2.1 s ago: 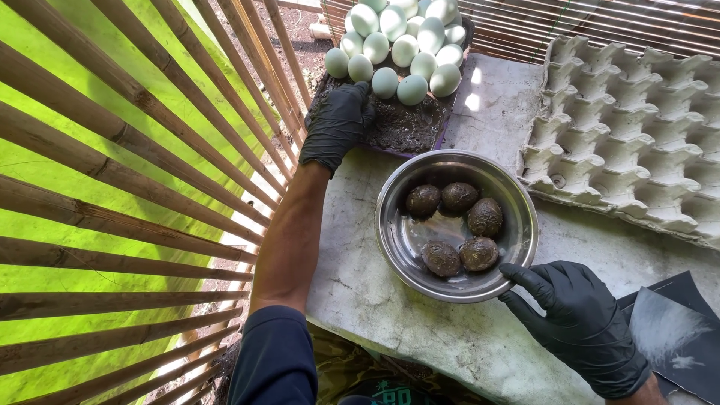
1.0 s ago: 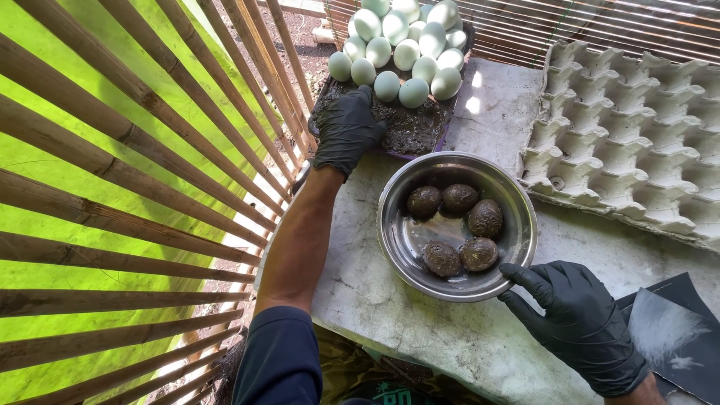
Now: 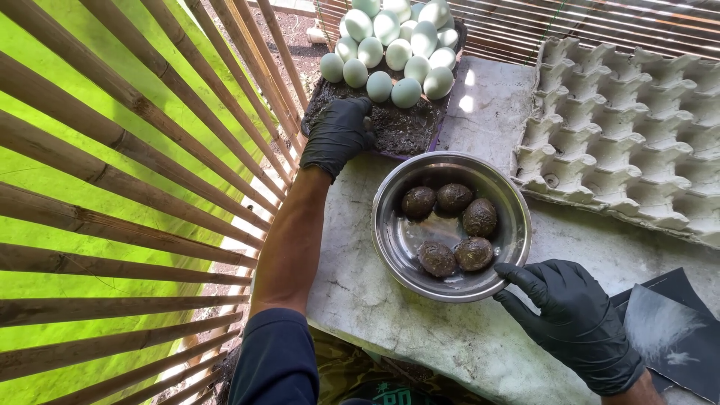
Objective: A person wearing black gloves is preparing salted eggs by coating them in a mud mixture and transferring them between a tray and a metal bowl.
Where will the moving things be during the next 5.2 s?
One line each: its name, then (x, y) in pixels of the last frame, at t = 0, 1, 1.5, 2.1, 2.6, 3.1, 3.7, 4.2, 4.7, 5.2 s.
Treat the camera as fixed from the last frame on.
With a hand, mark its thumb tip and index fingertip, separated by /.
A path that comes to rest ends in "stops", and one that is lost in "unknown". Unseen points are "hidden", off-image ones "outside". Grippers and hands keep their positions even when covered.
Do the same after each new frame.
mud-coated egg: (364, 124) (396, 129) (398, 132) (396, 130) (372, 116) (376, 122) (390, 131) (378, 121) (366, 112) (373, 121)
left hand: (367, 134)/(366, 122) (407, 135)/(399, 128) (407, 136)/(401, 119) (412, 134)/(400, 118) (377, 119)/(367, 93) (383, 114)/(367, 120) (403, 123)/(375, 138) (410, 134)/(387, 138) (370, 107)/(363, 117) (385, 113)/(356, 124)

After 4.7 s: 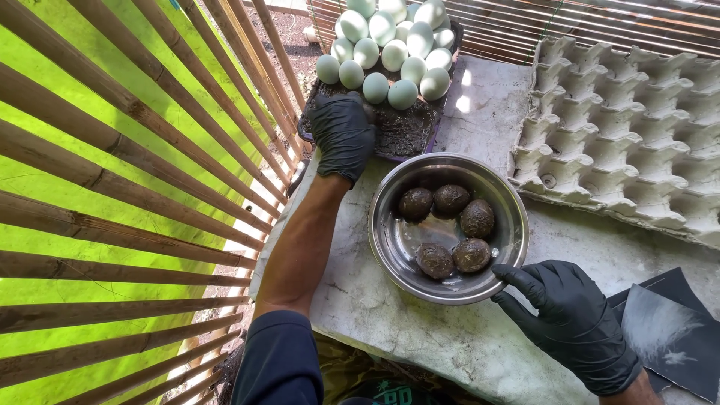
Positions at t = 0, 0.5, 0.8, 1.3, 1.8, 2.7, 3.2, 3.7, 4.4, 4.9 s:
mud-coated egg: (362, 113) (370, 122) (375, 122) (387, 130) (393, 135) (393, 140) (409, 222) (412, 236) (405, 234) (405, 234)
left hand: (366, 108)/(360, 118) (381, 113)/(353, 125) (390, 119)/(371, 120) (401, 119)/(371, 135) (403, 135)/(394, 119) (399, 129)/(380, 126) (410, 235)/(402, 213) (407, 249)/(413, 229) (417, 119)/(401, 84) (409, 105)/(395, 90)

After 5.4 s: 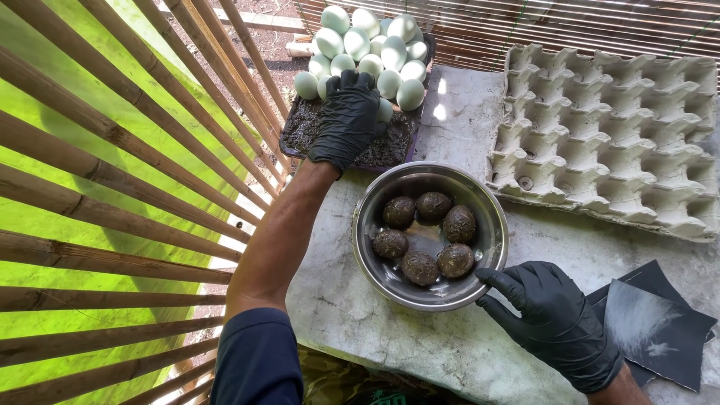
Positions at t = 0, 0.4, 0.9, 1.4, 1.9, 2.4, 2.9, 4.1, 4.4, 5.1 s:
pale green duck egg: (380, 111) (371, 132) (361, 136) (356, 136) (362, 137) (368, 138) (366, 140) (385, 139) (377, 140) (357, 144)
left hand: (378, 128)/(370, 96) (376, 150)/(374, 114) (361, 149)/(359, 123) (382, 140)/(349, 133) (368, 133)/(360, 133) (374, 137)/(372, 130) (363, 142)/(353, 138) (391, 151)/(395, 143) (396, 140)/(391, 145) (368, 131)/(374, 129)

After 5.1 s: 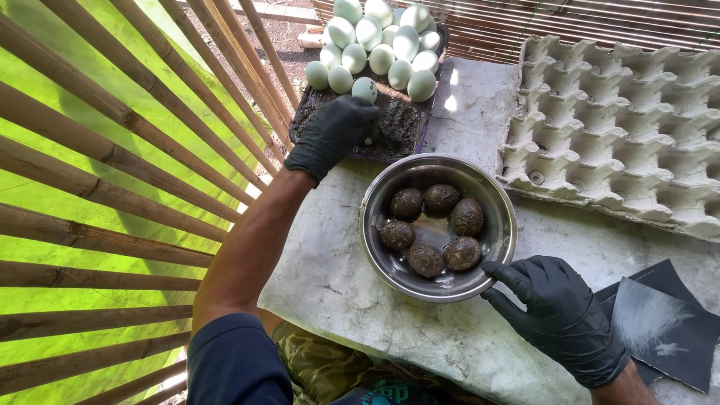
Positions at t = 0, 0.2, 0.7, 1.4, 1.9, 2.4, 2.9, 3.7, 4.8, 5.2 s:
pale green duck egg: (367, 133) (366, 135) (368, 136) (370, 134) (363, 132) (362, 130) (366, 132) (383, 112) (374, 126) (370, 128)
left hand: (379, 120)/(385, 118) (349, 136)/(389, 112) (375, 123)/(376, 123) (369, 129)/(389, 114) (356, 127)/(363, 122) (353, 119)/(359, 118) (380, 143)/(373, 125) (394, 110)/(373, 106) (396, 118)/(374, 121) (382, 138)/(371, 118)

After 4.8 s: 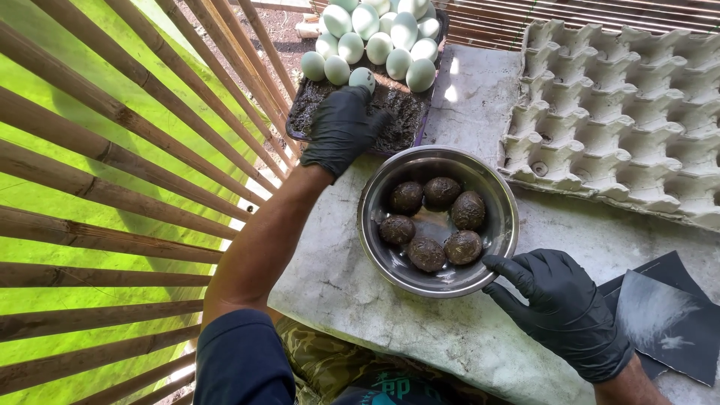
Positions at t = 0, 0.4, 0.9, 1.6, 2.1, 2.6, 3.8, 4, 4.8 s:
pale green duck egg: (371, 118) (368, 121) (367, 125) (372, 125) (378, 120) (380, 123) (383, 129) (386, 133) (386, 127)
left hand: (394, 109)/(372, 113) (380, 130)/(369, 110) (369, 114)/(354, 123) (397, 135)/(368, 136) (389, 134)/(388, 100) (393, 115)/(370, 124) (358, 127)/(384, 89) (395, 121)/(380, 116) (389, 122)/(400, 101)

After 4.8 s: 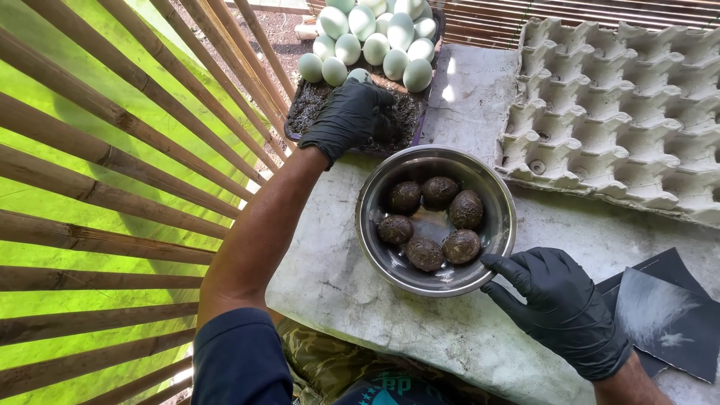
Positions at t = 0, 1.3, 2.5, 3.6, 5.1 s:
pale green duck egg: (384, 126) (362, 129) (352, 125) (386, 122) (432, 179)
left hand: (386, 121)/(397, 100) (375, 114)/(354, 112) (359, 114)/(324, 113) (396, 125)/(366, 133) (434, 195)/(434, 178)

